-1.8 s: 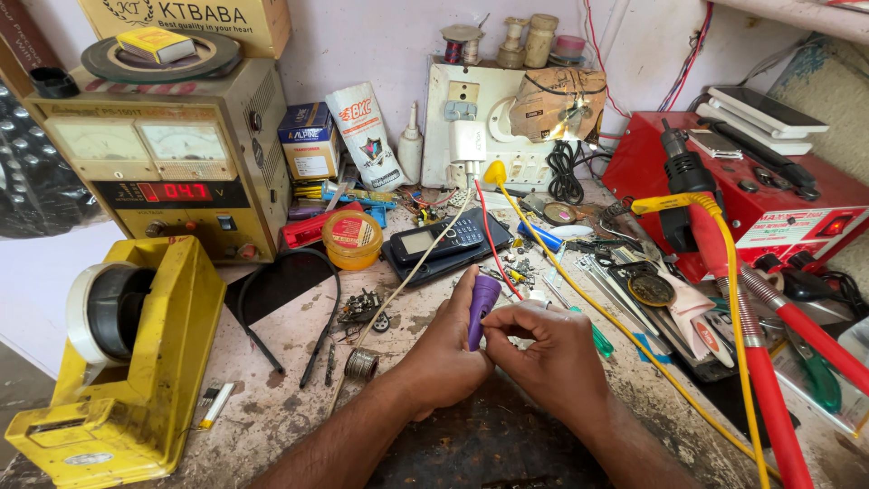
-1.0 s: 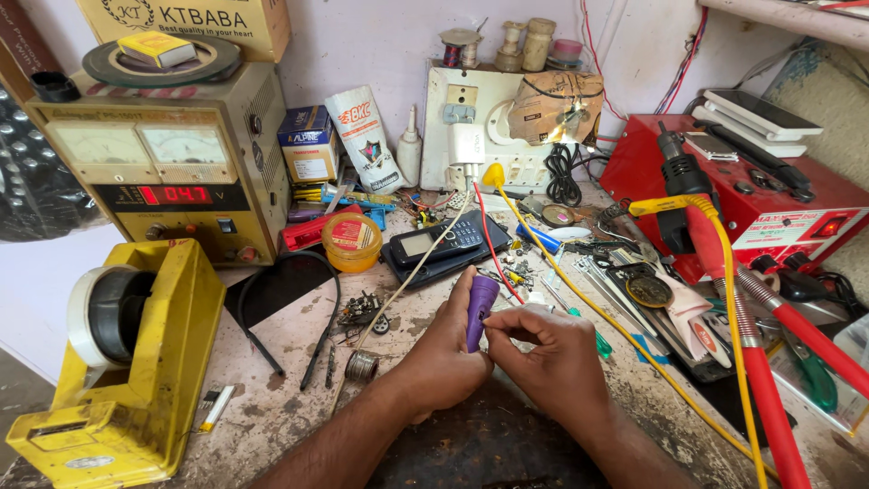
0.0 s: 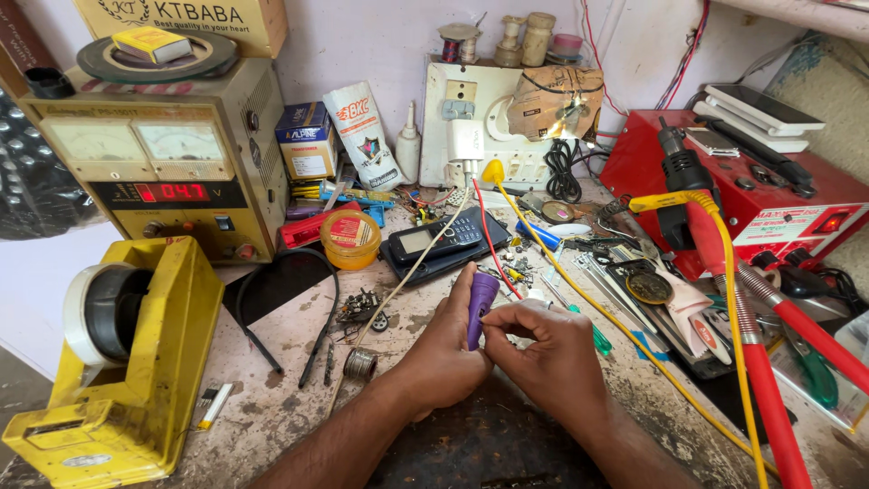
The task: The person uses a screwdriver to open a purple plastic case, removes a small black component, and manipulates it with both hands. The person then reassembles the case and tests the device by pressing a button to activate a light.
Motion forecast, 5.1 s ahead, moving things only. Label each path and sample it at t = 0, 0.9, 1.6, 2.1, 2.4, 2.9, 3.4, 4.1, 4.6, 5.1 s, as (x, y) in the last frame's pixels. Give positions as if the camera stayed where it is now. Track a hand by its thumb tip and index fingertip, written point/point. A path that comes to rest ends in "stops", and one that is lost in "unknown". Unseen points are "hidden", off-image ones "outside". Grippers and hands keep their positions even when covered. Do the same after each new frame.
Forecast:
left hand: (488, 356)/(466, 264) (480, 360)/(470, 263) (483, 364)/(476, 267) (482, 365)/(475, 266) (484, 366)/(480, 266) (482, 365)/(485, 269) (483, 370)/(483, 274) (486, 362)/(476, 272) stops

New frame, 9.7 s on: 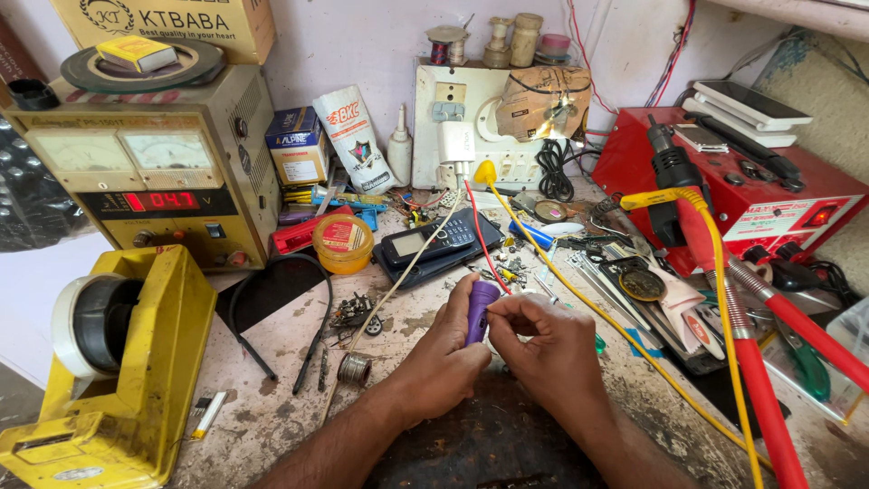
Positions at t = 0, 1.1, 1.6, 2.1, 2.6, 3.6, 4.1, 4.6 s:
purple plastic flashlight: (479, 314) (473, 312) (476, 316) (471, 312) (489, 339) (474, 295) (479, 292) (483, 291)
small black switch cap: (507, 371) (507, 371) (507, 371) (507, 371) (503, 345) (495, 288) (507, 287) (502, 290)
left hand: (482, 348)/(468, 269) (481, 348)/(465, 273) (475, 334)/(476, 280) (468, 327)/(473, 280) (479, 307)/(489, 272) (468, 276)/(462, 233) (476, 278)/(460, 231) (491, 288)/(479, 244)
right hand: (492, 322)/(492, 309) (491, 320)/(490, 305) (504, 309)/(497, 303) (534, 316)/(543, 315) (509, 385)/(510, 375) (504, 294)/(497, 277) (516, 299)/(513, 280) (510, 303)/(506, 283)

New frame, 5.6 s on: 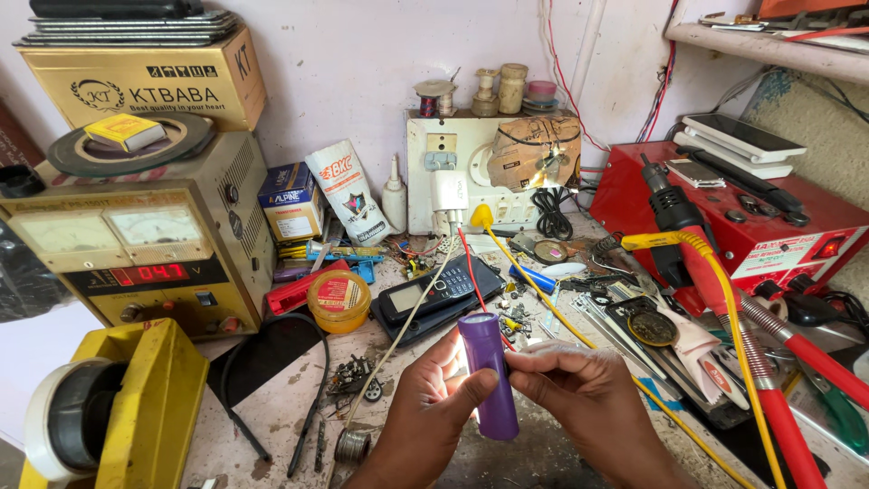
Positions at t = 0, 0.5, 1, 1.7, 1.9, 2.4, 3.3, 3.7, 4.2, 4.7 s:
purple plastic flashlight: (489, 376) (493, 380) (512, 382) (470, 384) (463, 396) (492, 426) (510, 390) (528, 361) (514, 362) (537, 366)
left hand: (495, 375)/(484, 319) (496, 380)/(480, 318) (495, 366)/(476, 325) (441, 336)/(463, 315) (365, 318)/(428, 301) (248, 296)/(364, 279) (357, 250)/(459, 264) (340, 253)/(445, 261) (366, 263)/(449, 262) (365, 268)/(441, 261)
right hand: (520, 384)/(510, 363) (514, 374)/(507, 344) (543, 353)/(503, 339) (488, 405)/(483, 346) (476, 421)/(463, 361) (493, 424)/(470, 410) (524, 356)/(493, 370) (553, 338)/(502, 329) (542, 345)/(500, 322) (563, 340)/(511, 311)

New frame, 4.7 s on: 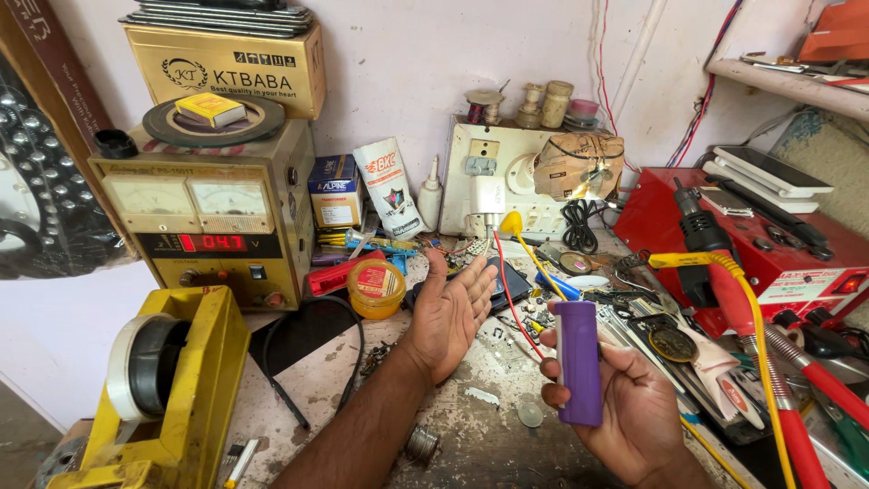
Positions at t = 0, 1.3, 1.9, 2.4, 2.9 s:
purple plastic flashlight: (578, 363) (604, 347) (600, 355) (581, 363) (579, 365)
right hand: (607, 340)/(555, 310) (628, 323)/(583, 302) (632, 322)/(587, 319) (602, 333)/(560, 326) (599, 336)/(556, 325)

